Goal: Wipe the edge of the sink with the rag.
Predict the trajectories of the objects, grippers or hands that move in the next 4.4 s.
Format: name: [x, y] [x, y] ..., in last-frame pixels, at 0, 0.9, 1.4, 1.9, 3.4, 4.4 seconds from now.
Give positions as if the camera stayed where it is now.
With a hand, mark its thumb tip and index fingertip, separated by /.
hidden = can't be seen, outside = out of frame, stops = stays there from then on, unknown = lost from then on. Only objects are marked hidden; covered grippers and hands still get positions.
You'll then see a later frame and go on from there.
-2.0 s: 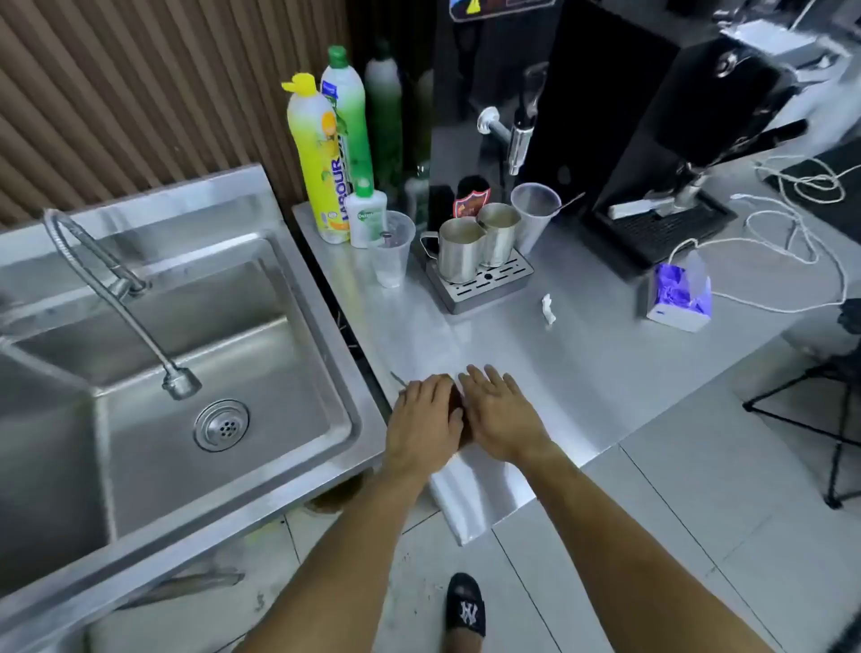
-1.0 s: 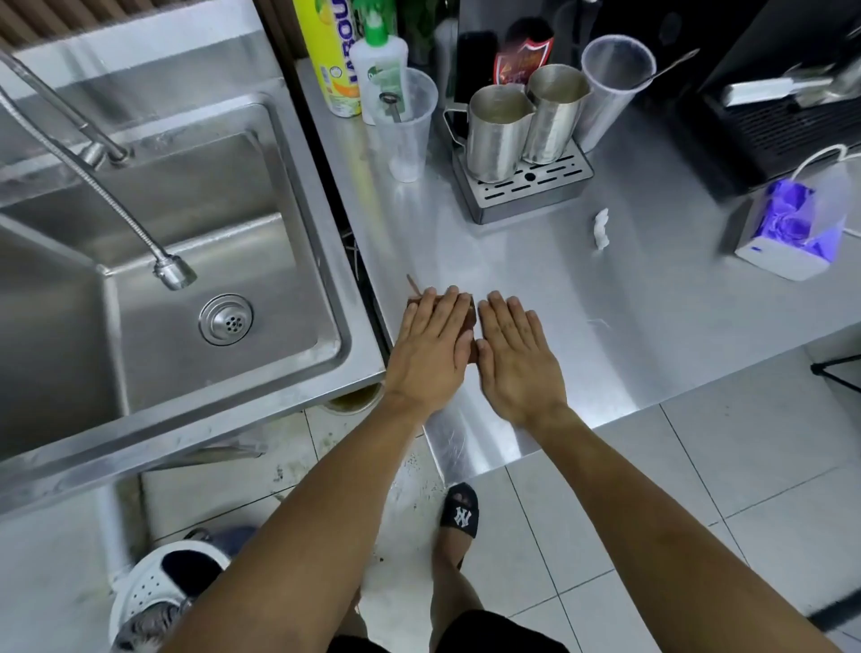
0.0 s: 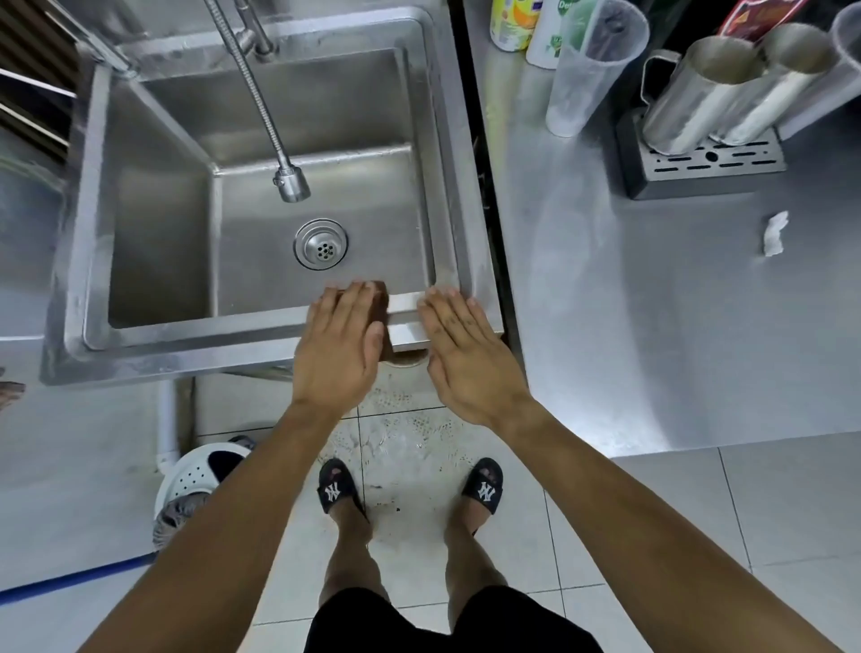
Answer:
brown rag: [358, 315] [264, 330] [252, 334] [217, 339] [129, 354] [88, 359]
left hand: [371, 323]/[364, 291] [285, 337]/[278, 302] [272, 337]/[271, 303] [234, 339]/[229, 308] [143, 353]/[137, 320] [101, 373]/[102, 335]
right hand: [435, 348]/[428, 301] [357, 348]/[355, 305] [351, 345]/[335, 308] [338, 341]/[326, 304] [181, 357]/[179, 320] [173, 370]/[162, 332]

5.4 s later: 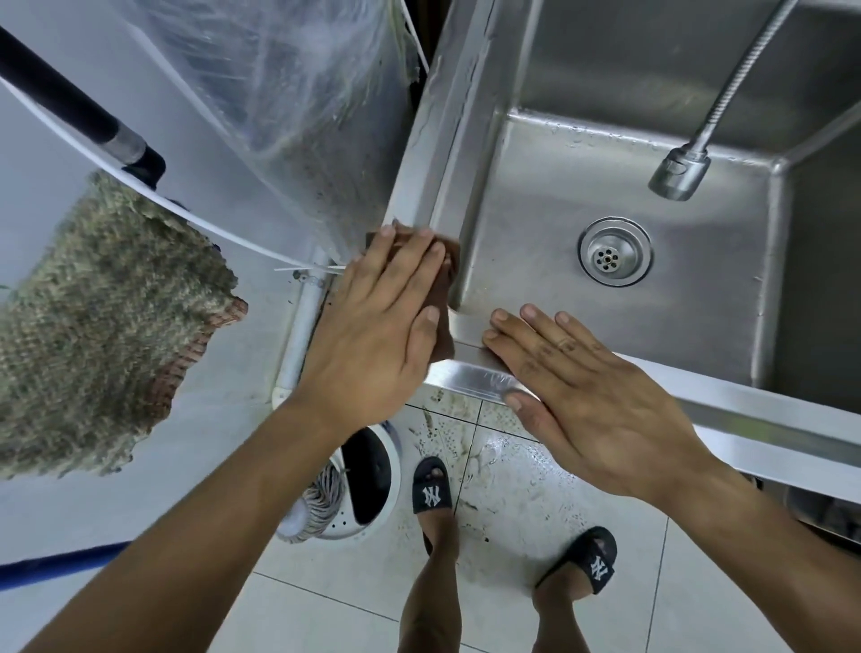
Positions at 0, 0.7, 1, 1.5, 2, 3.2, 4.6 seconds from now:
brown rag: [412, 285] [429, 217] [422, 232] [440, 147] [452, 118] [446, 80] outside
left hand: [426, 308]/[430, 249] [448, 230]/[449, 177] [405, 271]/[388, 206] [426, 270]/[415, 216] [443, 255]/[435, 194] [450, 220]/[421, 165] [470, 132]/[444, 78]
right hand: [518, 391]/[502, 328] [489, 369]/[467, 320] [434, 218]/[412, 174] [433, 196]/[403, 146] [452, 149]/[407, 117] [446, 115]/[416, 68] outside

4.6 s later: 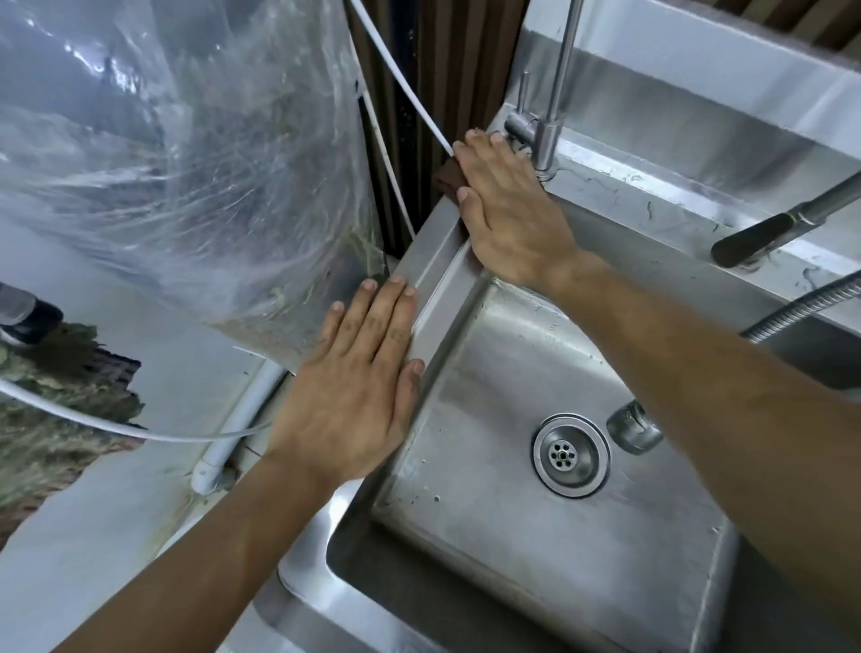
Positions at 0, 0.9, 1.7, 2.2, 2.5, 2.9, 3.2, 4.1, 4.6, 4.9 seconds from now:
brown rag: [471, 178] [504, 139] [500, 119] [502, 119] [498, 162] [500, 163] [492, 153] [502, 168] [611, 32] [561, 1]
left hand: [412, 358]/[401, 290] [457, 281]/[461, 228] [447, 323]/[446, 265] [449, 317]/[451, 259] [451, 318]/[449, 258] [454, 319]/[454, 257] [453, 316]/[453, 255] [454, 321]/[452, 259] [508, 242]/[510, 181] [507, 225]/[517, 172]
right hand: [467, 185]/[465, 138] [471, 168]/[474, 125] [461, 158]/[472, 115] [464, 143]/[478, 102] [482, 203]/[493, 151] [483, 198]/[485, 155] [480, 186]/[489, 133] [512, 182]/[488, 161] [586, 110]/[601, 22] [552, 60]/outside

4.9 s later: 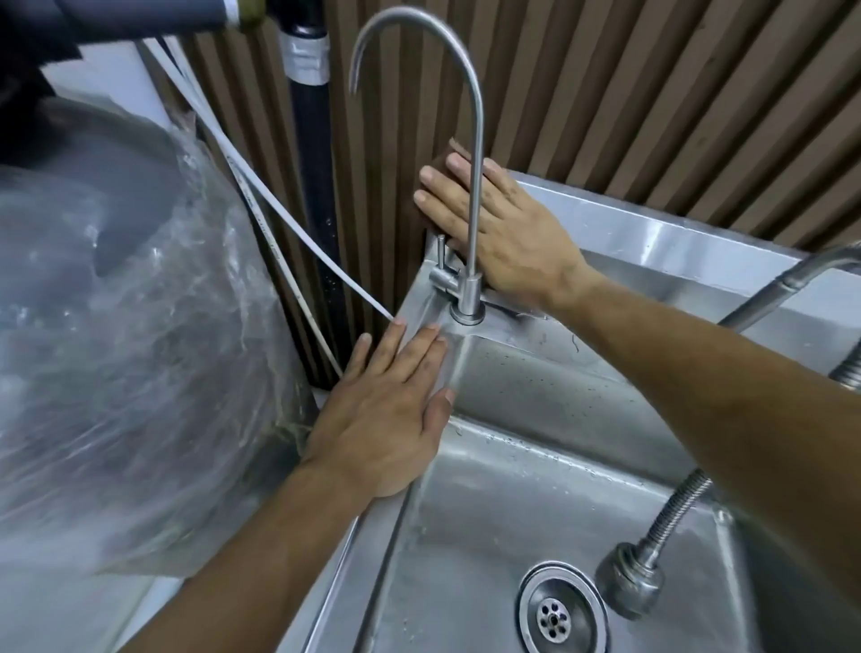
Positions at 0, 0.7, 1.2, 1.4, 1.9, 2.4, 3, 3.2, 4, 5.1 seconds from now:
brown rag: [460, 189] [538, 215] [516, 199] [469, 200] [461, 201] [514, 209] [468, 233] [447, 228] [519, 206] [701, 261]
left hand: [447, 385]/[447, 326] [450, 385]/[445, 330] [461, 368]/[449, 314] stops
right hand: [461, 230]/[426, 183] [521, 252]/[531, 192] [509, 228]/[510, 171] [466, 229]/[440, 181] [463, 240]/[429, 195] [499, 245]/[501, 188] [489, 280]/[449, 250] [473, 272]/[424, 247] [511, 234]/[505, 179] [654, 245]/[730, 237]

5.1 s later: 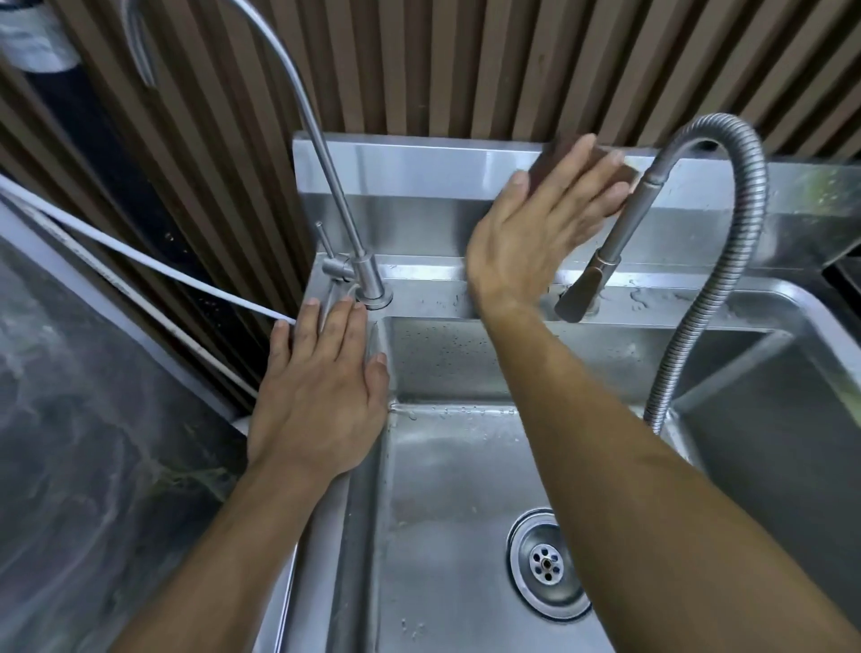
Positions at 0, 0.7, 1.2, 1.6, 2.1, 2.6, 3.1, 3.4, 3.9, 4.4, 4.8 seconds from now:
brown rag: [576, 182] [473, 195] [533, 175] [489, 171] [414, 272] [436, 272] [429, 278] [426, 280] [408, 265] [408, 265] [348, 255]
right hand: [529, 178]/[596, 152] [448, 215]/[462, 154] [507, 189]/[539, 134] [484, 195]/[485, 143] [408, 303]/[410, 259] [428, 304]/[431, 263] [429, 315]/[421, 273] [406, 311]/[411, 265] [403, 305]/[383, 256] [416, 338]/[405, 271] [386, 327]/[345, 249]

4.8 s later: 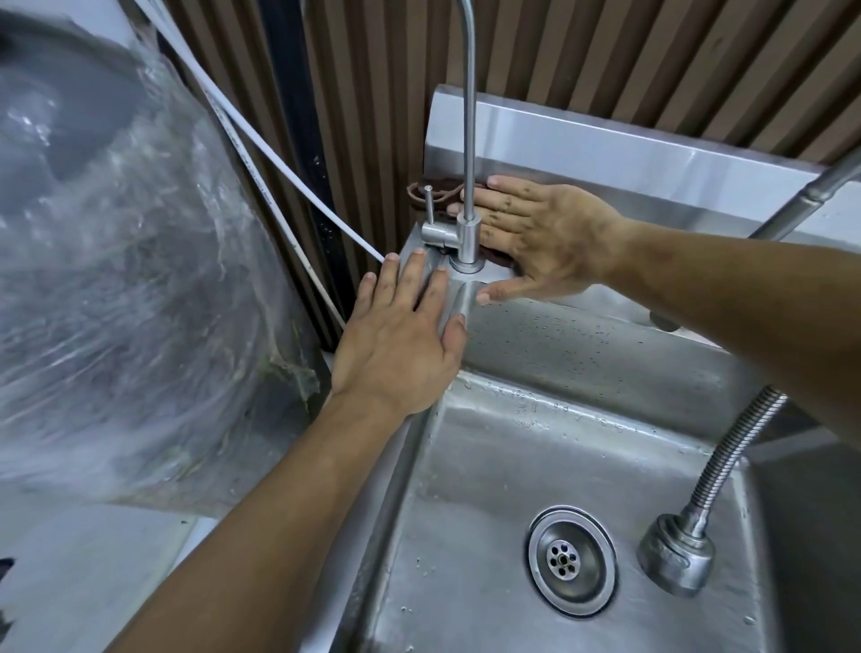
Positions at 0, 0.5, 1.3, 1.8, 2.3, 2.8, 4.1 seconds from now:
brown rag: [457, 213] [516, 236] [513, 241] [510, 250] [489, 277] [503, 276] [462, 259]
left hand: [457, 310]/[439, 260] [456, 311]/[440, 257] [458, 313]/[440, 256] [433, 342]/[420, 286] [425, 356]/[399, 290] stops
right hand: [476, 289]/[453, 208] [506, 289]/[497, 248] [486, 319]/[483, 228] [497, 280]/[497, 233] [481, 290]/[482, 250] [520, 261]/[509, 257] [446, 303]/[440, 262]

